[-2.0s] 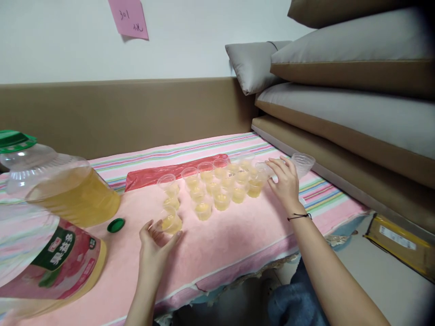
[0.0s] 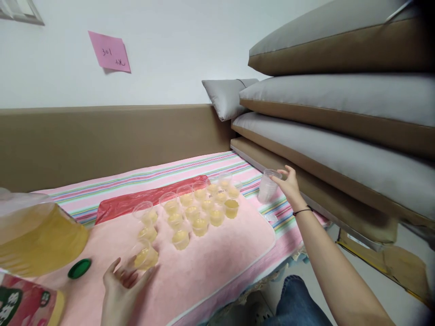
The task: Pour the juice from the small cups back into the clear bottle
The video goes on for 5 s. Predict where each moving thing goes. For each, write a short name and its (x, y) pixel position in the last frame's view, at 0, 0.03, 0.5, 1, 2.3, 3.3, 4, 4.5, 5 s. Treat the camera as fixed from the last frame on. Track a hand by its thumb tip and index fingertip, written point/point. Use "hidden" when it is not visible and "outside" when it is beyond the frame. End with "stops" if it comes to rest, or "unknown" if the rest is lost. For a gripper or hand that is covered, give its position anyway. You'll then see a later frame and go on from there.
small clear plastic cup: (232, 206) (232, 206) (232, 206) (233, 206) (233, 203) (228, 202) (228, 201) (215, 207) (205, 217)

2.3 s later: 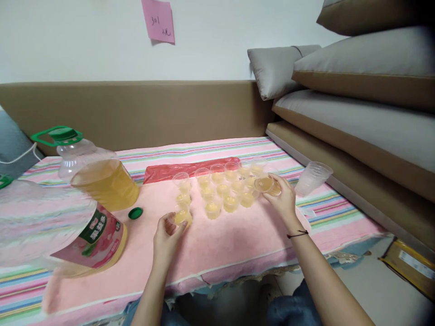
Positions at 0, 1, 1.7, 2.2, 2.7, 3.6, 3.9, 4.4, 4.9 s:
small clear plastic cup: (266, 186) (262, 183) (263, 182) (249, 184) (236, 192) (261, 177) (330, 150) (313, 170) (312, 172)
right hand: (264, 190)/(268, 176) (267, 189)/(262, 173) (259, 188)/(264, 170) (249, 191)/(246, 175) (246, 191)/(231, 184) (259, 185)/(268, 173) (322, 154)/(335, 147) (315, 166)/(330, 160) (320, 163)/(332, 156)

